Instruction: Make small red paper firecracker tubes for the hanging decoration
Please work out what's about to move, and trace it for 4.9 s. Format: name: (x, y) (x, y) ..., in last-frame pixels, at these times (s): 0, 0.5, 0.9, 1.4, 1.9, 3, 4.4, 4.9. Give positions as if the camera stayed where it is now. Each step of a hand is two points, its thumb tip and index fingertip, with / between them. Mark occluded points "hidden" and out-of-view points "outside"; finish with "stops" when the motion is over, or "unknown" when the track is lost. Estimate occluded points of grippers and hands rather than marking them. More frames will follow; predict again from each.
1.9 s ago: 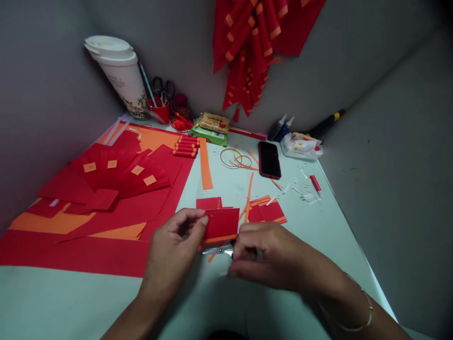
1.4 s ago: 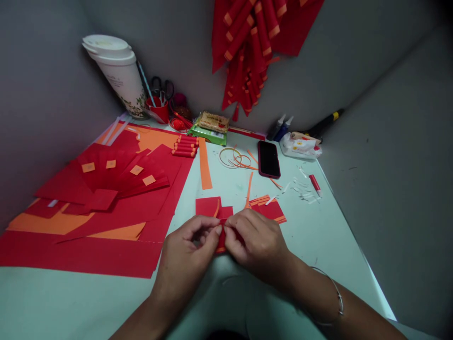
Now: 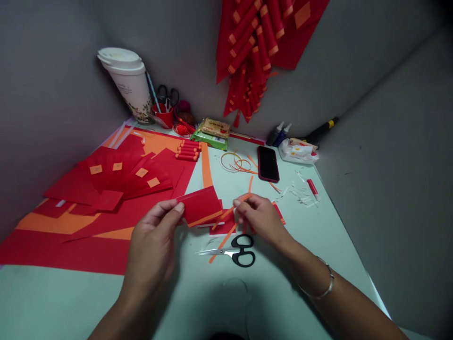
red paper rectangle with orange trim: (201, 206) (220, 217) (217, 216) (221, 221) (223, 223) (225, 233) (226, 235) (227, 237)
thin orange paper strip: (231, 211) (261, 195) (249, 193) (243, 188) (251, 189) (227, 226) stops
left hand: (187, 204)/(181, 204) (209, 213)/(200, 217) (208, 210)/(198, 209) (216, 217)/(207, 215) (216, 217)/(210, 214) (224, 228)/(230, 217) (222, 229)/(232, 224) (224, 230)/(233, 226)
right hand: (235, 203)/(236, 209) (272, 204)/(268, 198) (269, 200)/(262, 201) (241, 186)/(241, 184) (251, 191)/(252, 193) (233, 231)/(228, 231) stops

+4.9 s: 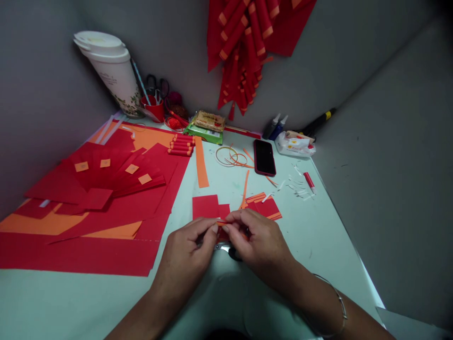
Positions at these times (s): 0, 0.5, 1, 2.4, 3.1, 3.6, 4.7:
thin orange paper strip: (223, 223) (223, 223) (224, 223) (234, 221) (231, 231) (233, 222) (226, 224)
left hand: (218, 226)/(227, 222) (218, 226)/(228, 224) (217, 227)/(226, 225) (214, 218)/(215, 219) (212, 217)/(214, 220) (213, 216)/(212, 221) (217, 225)/(220, 224)
right hand: (230, 227)/(224, 227) (231, 225)/(225, 226) (231, 225)/(227, 224) (232, 226)/(230, 210) (229, 237)/(219, 225) (235, 225)/(228, 211) (227, 225)/(227, 229)

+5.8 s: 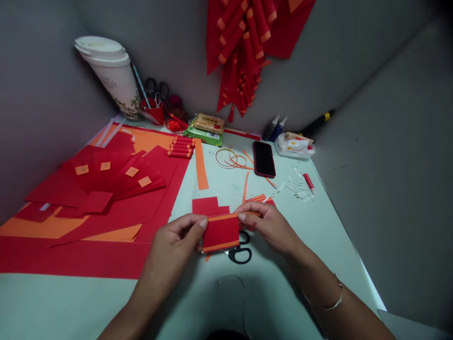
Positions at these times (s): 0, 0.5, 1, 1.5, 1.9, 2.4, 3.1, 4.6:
red paper rectangle with orange trim: (221, 232) (217, 252) (206, 235) (191, 233) (188, 232) (193, 233) (197, 233) (202, 235)
black-handled scissors: (230, 250) (230, 250) (228, 250) (223, 249) (240, 225) (226, 235) stops
thin orange paper strip: (236, 215) (232, 228) (205, 205) (193, 197) (191, 197) (197, 199) (199, 200) (205, 203)
left hand: (210, 218)/(210, 231) (225, 233)/(222, 236) (199, 213)/(198, 212) (188, 209)/(185, 207) (185, 206)/(181, 205) (190, 209)/(187, 209) (192, 211)/(190, 211) (198, 212)/(195, 214)
right hand: (238, 216)/(236, 217) (227, 235)/(222, 234) (241, 250)/(234, 247) (245, 255)/(230, 250) (247, 241)/(236, 222) (236, 252)/(215, 232) (242, 250)/(217, 228) (243, 250)/(221, 228)

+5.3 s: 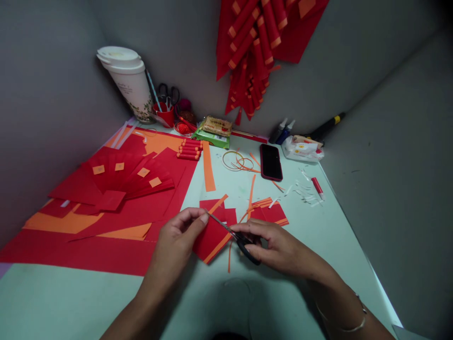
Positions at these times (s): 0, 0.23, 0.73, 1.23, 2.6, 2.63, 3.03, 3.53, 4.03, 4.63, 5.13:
red paper rectangle with orange trim: (212, 238) (212, 238) (201, 232) (200, 226) (276, 212) stops
black-handled scissors: (235, 235) (235, 234) (240, 225) (218, 268) (226, 268) stops
thin orange paper strip: (217, 205) (217, 204) (205, 229) (190, 261) (190, 261) (190, 261) (190, 261) (190, 261) (190, 261) hidden hidden
red paper rectangle with white tape edges: (212, 208) (212, 208) (212, 208) (212, 208) (212, 208) (212, 208) (212, 212) (209, 237) (205, 242) (222, 226) (230, 231)
left hand: (210, 214)/(207, 218) (211, 214)/(208, 218) (199, 208)/(196, 210) (193, 207)/(188, 202) (197, 212)/(193, 205) (197, 212)/(193, 205) (197, 212)/(192, 205) (198, 212)/(193, 206) (197, 212)/(194, 207) (214, 217)/(209, 212) (223, 221)/(218, 220)
right hand: (247, 251)/(227, 230) (247, 250)/(227, 230) (247, 240)/(232, 224) (231, 277)/(225, 277) (238, 220)/(234, 215) (234, 220)/(231, 214) (212, 224)/(219, 204) (212, 238)/(221, 221) (213, 239)/(215, 226) (239, 232)/(227, 235) (238, 221)/(235, 219)

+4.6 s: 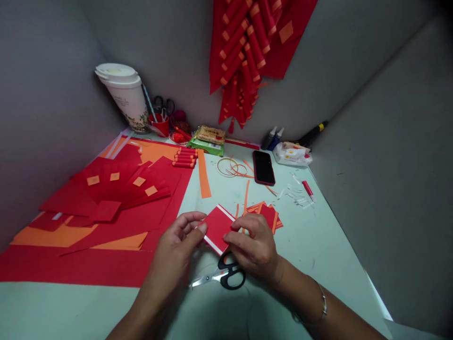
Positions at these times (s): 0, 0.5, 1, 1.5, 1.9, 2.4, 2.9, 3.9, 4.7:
red paper rectangle with white tape edges: (218, 230) (225, 235) (226, 244) (230, 247) (230, 247) (230, 247) (230, 247) (230, 247) (208, 227)
white tape backing strip: (226, 212) (227, 219) (225, 228) hidden hidden hidden hidden (231, 233) (264, 209)
left hand: (211, 223)/(206, 218) (219, 226)/(215, 225) (223, 233)/(222, 237) (227, 239)/(231, 245) (224, 241)/(230, 246) (224, 241)/(230, 246) (224, 240)/(229, 245) (226, 241)/(231, 247) (195, 220)/(192, 221)
right hand: (235, 236)/(223, 240) (233, 226)/(230, 224) (232, 238)/(223, 233) (233, 238)/(225, 237) (235, 237)/(227, 239) (236, 237)/(228, 240) (236, 235)/(228, 238) (238, 236)/(231, 240) (266, 213)/(264, 216)

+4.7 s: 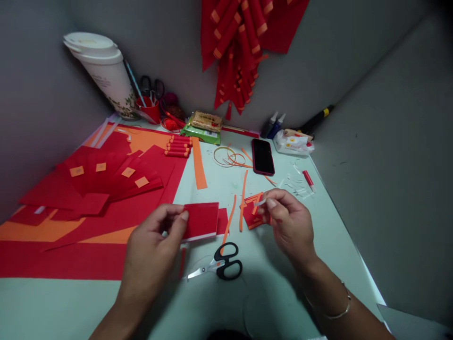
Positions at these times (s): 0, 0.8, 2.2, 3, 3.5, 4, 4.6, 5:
thin orange paper strip: (229, 225) (233, 205) (228, 205) (236, 195) (220, 221) stops
red paper rectangle with white tape edges: (200, 221) (193, 207) (194, 211) (206, 218) (213, 222) stops
white tape backing strip: (261, 202) (197, 262) stops
left hand: (187, 213)/(185, 214) (177, 207)/(174, 205) (183, 209)/(176, 207) (197, 212)/(192, 208) (208, 218)/(206, 209) stops
right hand: (263, 205)/(261, 208) (212, 237)/(207, 241) (258, 201)/(254, 205) (244, 201)/(241, 203) (226, 225)/(226, 227) stops

